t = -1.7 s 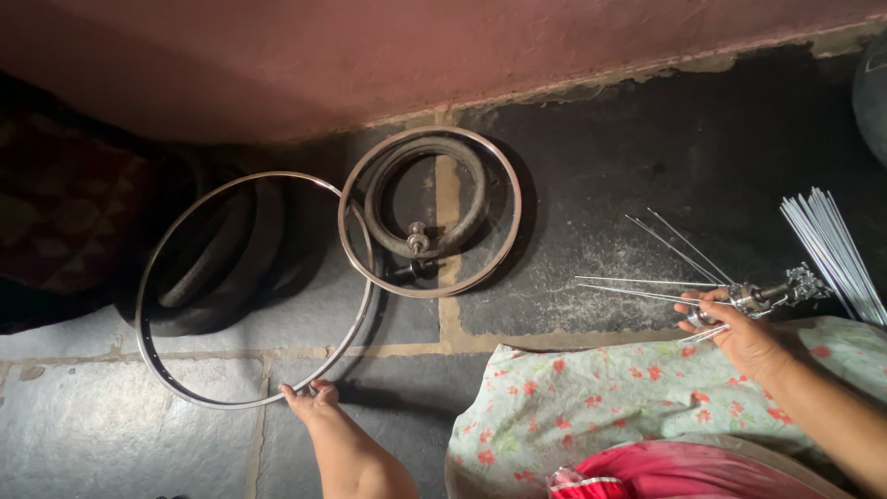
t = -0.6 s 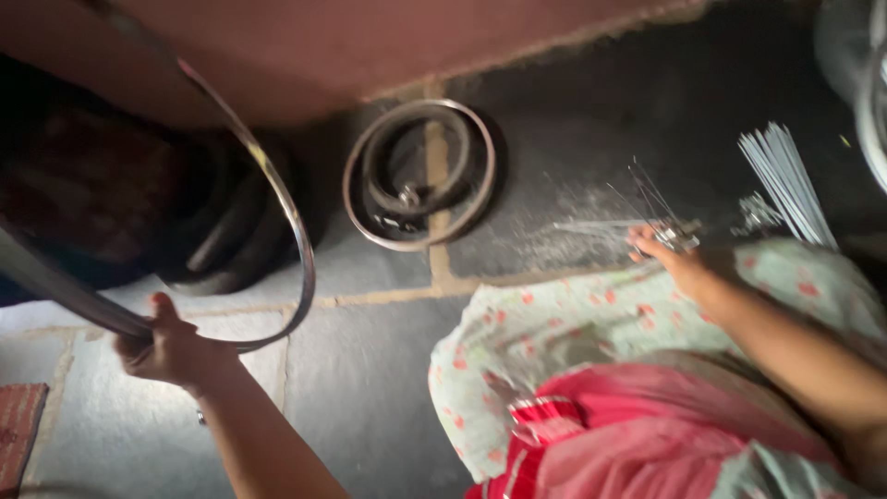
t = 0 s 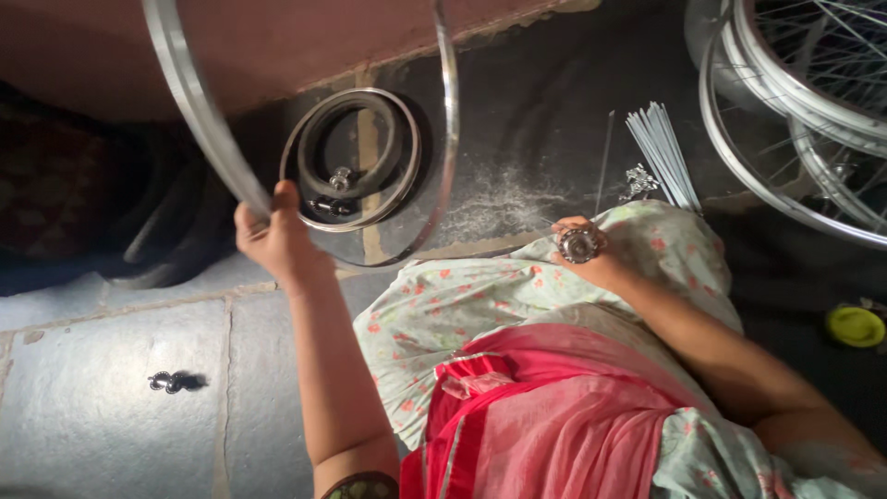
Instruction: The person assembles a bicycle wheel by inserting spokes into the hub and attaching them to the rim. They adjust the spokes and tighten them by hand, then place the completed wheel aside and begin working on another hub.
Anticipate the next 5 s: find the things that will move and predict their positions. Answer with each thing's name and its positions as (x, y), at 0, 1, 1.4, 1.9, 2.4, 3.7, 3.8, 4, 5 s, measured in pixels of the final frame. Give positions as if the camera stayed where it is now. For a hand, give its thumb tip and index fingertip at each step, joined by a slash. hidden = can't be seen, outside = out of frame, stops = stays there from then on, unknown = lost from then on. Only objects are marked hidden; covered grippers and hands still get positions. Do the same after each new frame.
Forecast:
large silver bicycle rim: (305, 90) (411, 128) (433, 137) (433, 144) (423, 143) (447, 144) (445, 143) (431, 136) (428, 130)
silver wheel hub with spokes: (579, 244) (546, 258) (544, 238) (524, 251) (527, 250) (529, 272) (526, 273) (533, 258) (556, 110)
left hand: (283, 188)/(275, 201) (413, 158)/(373, 124) (467, 160)/(417, 123) (465, 164)/(425, 126) (457, 170)/(429, 144) (481, 184)/(462, 161) (478, 180)/(459, 157) (446, 165)/(421, 134) (450, 177)/(426, 148)
right hand: (552, 255)/(561, 228) (536, 277)/(530, 252) (531, 245)/(523, 214) (512, 243)/(515, 233) (523, 266)/(517, 240) (512, 236)/(495, 232) (512, 233)/(495, 227) (528, 210)/(512, 206) (556, 41)/(561, 64)

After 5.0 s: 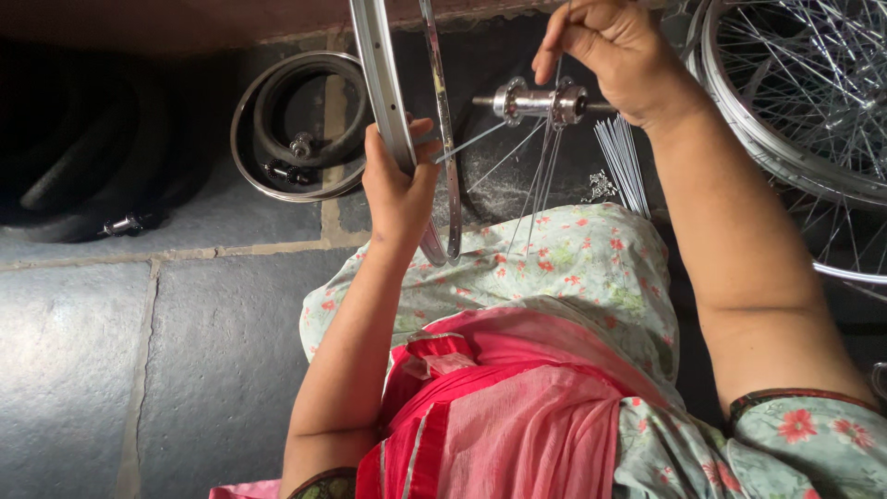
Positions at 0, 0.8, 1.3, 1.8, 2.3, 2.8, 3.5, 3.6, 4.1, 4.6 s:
large silver bicycle rim: (407, 104) (420, 84) (425, 93) (437, 114) (459, 109) (465, 115) (479, 110) (482, 110) (480, 114) (471, 109)
silver wheel hub with spokes: (541, 103) (531, 105) (541, 166) (535, 215) (540, 228) (540, 230) (532, 234) (533, 233) (538, 226) (542, 226)
left hand: (424, 157)/(404, 122) (454, 183)/(442, 172) (459, 206)/(410, 147) (473, 235)/(433, 172) (486, 284)/(473, 247) (492, 289)/(476, 250) (492, 201)/(455, 120) (493, 213)/(457, 133) (485, 252)/(453, 192) (484, 256)/(448, 202)
right hand: (551, 32)/(551, 56) (556, 22)/(545, 26) (569, 117)/(557, 110) (556, 166)/(549, 152) (556, 182)/(550, 164) (557, 186)/(551, 167) (533, 196)/(522, 188) (536, 197)/(525, 187) (548, 190)/(539, 172) (548, 191)/(540, 172)

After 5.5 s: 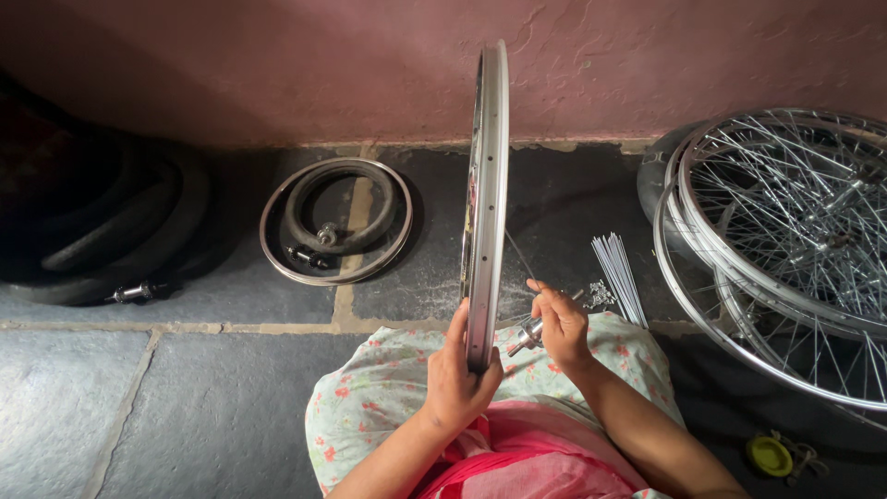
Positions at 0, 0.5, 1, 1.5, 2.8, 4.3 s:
large silver bicycle rim: (485, 215) (490, 218) (479, 215) (446, 229) (388, 205) (424, 199)
silver wheel hub with spokes: (538, 327) (525, 333) (487, 327) (469, 327) (447, 297) (465, 313)
left hand: (492, 353)/(459, 303) (500, 359)/(466, 314) (507, 269)/(504, 255) (499, 291)/(475, 286) (397, 234)/(372, 252) (472, 228)/(455, 235)
right hand: (542, 298)/(534, 284) (529, 299)/(522, 283) (487, 286)/(477, 283) (468, 302)/(460, 304) (619, 334)/(618, 322) (567, 236)/(561, 232)

